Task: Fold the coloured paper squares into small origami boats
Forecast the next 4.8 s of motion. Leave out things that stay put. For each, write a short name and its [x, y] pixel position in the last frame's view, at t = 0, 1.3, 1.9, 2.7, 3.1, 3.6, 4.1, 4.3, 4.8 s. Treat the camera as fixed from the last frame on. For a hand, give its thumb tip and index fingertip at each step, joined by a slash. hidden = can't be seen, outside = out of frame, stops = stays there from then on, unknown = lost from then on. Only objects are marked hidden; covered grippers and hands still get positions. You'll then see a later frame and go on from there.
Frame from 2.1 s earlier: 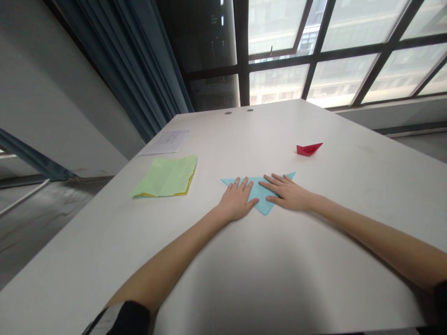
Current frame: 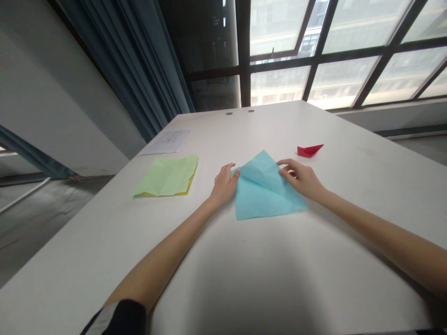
light blue paper square: [265, 187] [261, 188] [262, 187] [260, 195] [258, 194] [258, 195] [255, 197] [255, 197] [267, 194]
left hand: [239, 171]/[236, 165] [234, 188]/[232, 178] [224, 184]/[230, 183] [252, 190]/[252, 182] [257, 202]/[250, 181] [250, 205]/[235, 179] unknown
right hand: [282, 171]/[277, 167] [282, 185]/[282, 168] [287, 178]/[284, 177] [279, 183]/[268, 183] [267, 203]/[260, 183] [276, 210]/[265, 181] [277, 211]/[267, 198] [276, 209]/[268, 202] [283, 171]/[282, 173]

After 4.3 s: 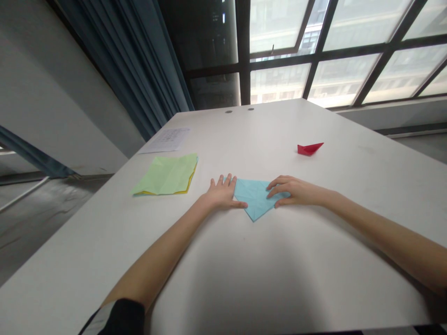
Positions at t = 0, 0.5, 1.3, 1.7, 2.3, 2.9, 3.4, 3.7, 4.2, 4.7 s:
light blue paper square: [256, 195] [267, 192] [257, 175] [260, 177] [262, 178] [262, 183] [264, 192] [265, 199] [269, 194] [269, 190]
right hand: [277, 207]/[269, 200] [284, 169]/[282, 171] [282, 170]/[282, 160] [282, 171]/[280, 167] [279, 175]/[278, 168] [275, 176]/[274, 173] [275, 188]/[277, 185] [278, 191]/[278, 190] [281, 183]/[282, 182] [282, 180]/[282, 179]

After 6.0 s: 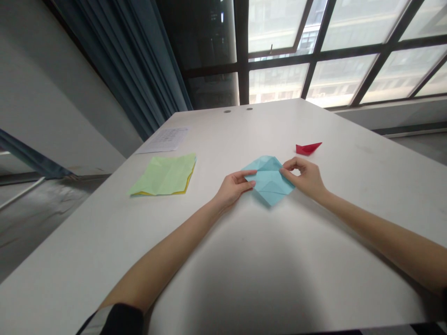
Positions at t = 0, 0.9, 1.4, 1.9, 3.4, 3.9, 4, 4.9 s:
light blue paper square: [267, 180] [265, 179] [272, 186] [267, 189] [263, 190] [260, 188] stops
left hand: [258, 184]/[256, 173] [256, 177]/[252, 168] [262, 187]/[257, 180] [260, 180]/[258, 179] [259, 199]/[261, 192] [263, 200]/[258, 183] [264, 200]/[257, 182] [250, 191]/[245, 178]
right hand: [282, 171]/[285, 171] [280, 172]/[282, 173] [280, 175]/[283, 176] [274, 181]/[274, 166] [272, 185]/[268, 182] [267, 195]/[262, 187] [267, 195]/[262, 187] [276, 185]/[270, 177]

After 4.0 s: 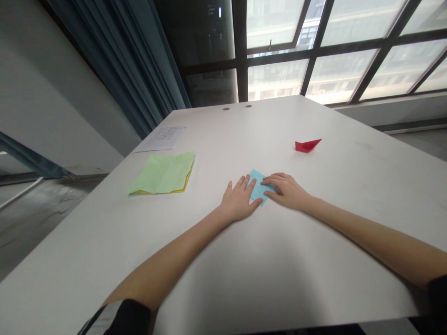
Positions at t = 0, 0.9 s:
left hand: [262, 199]/[255, 180] [248, 190]/[243, 177]
right hand: [266, 194]/[261, 185] [275, 183]/[268, 175]

